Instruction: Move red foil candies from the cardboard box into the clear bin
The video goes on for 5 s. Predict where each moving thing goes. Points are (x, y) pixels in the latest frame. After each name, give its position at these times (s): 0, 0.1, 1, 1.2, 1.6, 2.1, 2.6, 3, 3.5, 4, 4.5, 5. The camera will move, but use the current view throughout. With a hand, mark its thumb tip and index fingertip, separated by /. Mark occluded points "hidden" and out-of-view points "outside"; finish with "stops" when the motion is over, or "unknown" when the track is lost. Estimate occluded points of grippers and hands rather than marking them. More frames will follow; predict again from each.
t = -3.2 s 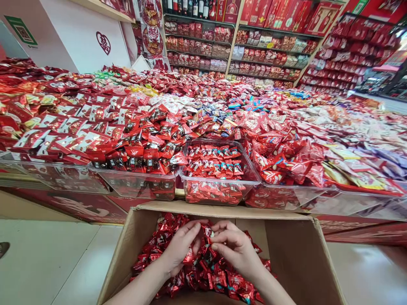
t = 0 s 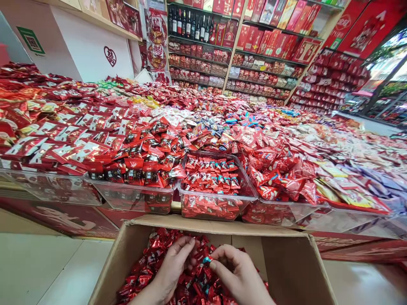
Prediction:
red foil candy: (207, 260) (218, 251) hidden hidden hidden hidden hidden hidden hidden hidden hidden hidden
left hand: (195, 242)/(196, 244) (196, 243)/(197, 245) (205, 259)/(204, 257) (206, 259)/(204, 256) (206, 261)/(204, 258) (206, 262)/(205, 259) (206, 263)/(205, 261) (205, 265)/(205, 262) (206, 269)/(207, 265) (206, 271)/(207, 267) stops
right hand: (212, 263)/(211, 267) (224, 250)/(222, 251) (226, 192)/(225, 189) (230, 192)/(228, 191) (229, 183)/(225, 184) (225, 186)/(220, 190) (229, 187)/(223, 191) (232, 189)/(227, 191) (232, 192)/(227, 195) (229, 189)/(224, 191) (227, 194)/(225, 195) (227, 188)/(226, 190)

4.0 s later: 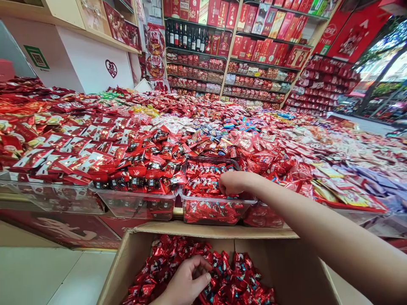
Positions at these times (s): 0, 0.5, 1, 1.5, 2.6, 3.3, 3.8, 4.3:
left hand: (211, 277)/(211, 273) (211, 278)/(212, 274) (211, 279)/(213, 275) (212, 280)/(213, 275) (211, 282)/(214, 278) (210, 283)/(215, 280) (189, 299)/(199, 261) (191, 280)/(199, 273)
right hand: (230, 193)/(225, 196) (228, 198)/(226, 200) (228, 193)/(227, 195) (229, 195)/(226, 193) (230, 200)/(229, 195) (223, 190)/(225, 188) (236, 266)/(232, 259) unknown

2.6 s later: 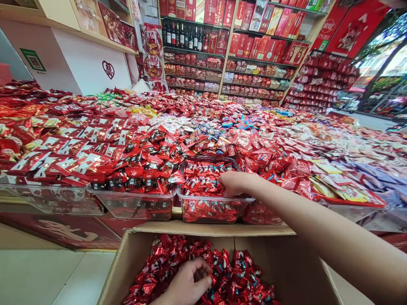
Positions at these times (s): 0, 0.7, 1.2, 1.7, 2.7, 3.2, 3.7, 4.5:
red foil candy: hidden hidden hidden hidden (211, 252) (209, 259) (211, 265) (212, 165)
left hand: (210, 280)/(213, 277) (210, 281)/(214, 278) (189, 297)/(198, 259) (190, 278)/(198, 271) (205, 254)/(208, 245) (208, 259)/(208, 249) (205, 257)/(205, 254) (207, 269)/(207, 263)
right hand: (228, 198)/(226, 194) (221, 188)/(222, 187) (232, 264)/(229, 257) unknown

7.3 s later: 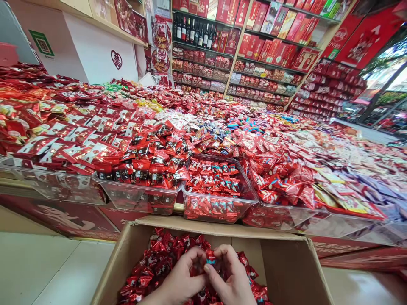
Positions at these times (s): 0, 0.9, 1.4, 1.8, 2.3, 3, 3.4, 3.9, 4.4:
red foil candy: hidden hidden hidden hidden hidden (209, 262) (203, 252) (202, 247) (205, 256)
left hand: (212, 274)/(207, 266) (207, 279)/(210, 272) (207, 280)/(211, 272) (206, 285)/(211, 277) (207, 285)/(212, 277) (204, 255)/(205, 247) (200, 245)/(202, 244) (205, 250)/(204, 236) (205, 256)/(202, 252)
right hand: (210, 265)/(215, 258) (226, 172)/(223, 172) (218, 163)/(216, 166) (219, 167)/(217, 168) (220, 161)/(218, 164) (204, 265)/(202, 260) (209, 256)/(206, 253) (212, 259)/(210, 254) (209, 265)/(205, 257)

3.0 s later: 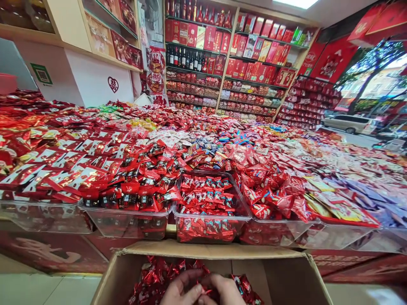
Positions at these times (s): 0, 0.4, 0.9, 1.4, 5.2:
red foil candy: (207, 292) (199, 282) (198, 275) (202, 286) hidden
left hand: (201, 284)/(202, 274) (195, 272)/(198, 270) (201, 279)/(200, 261) (202, 286)/(199, 280) unknown
right hand: (202, 296)/(199, 290) (206, 285)/(203, 281) (209, 289)/(206, 283) (206, 296)/(202, 286) unknown

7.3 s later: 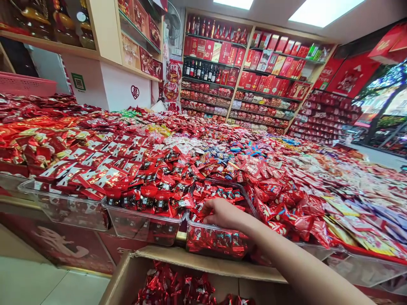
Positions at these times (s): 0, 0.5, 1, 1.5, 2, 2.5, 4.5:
right hand: (206, 222)/(203, 215) (203, 221)/(200, 221) (204, 239)/(202, 227) (203, 234)/(204, 223) (214, 231)/(213, 229) (209, 224)/(204, 222) (205, 205)/(205, 198)

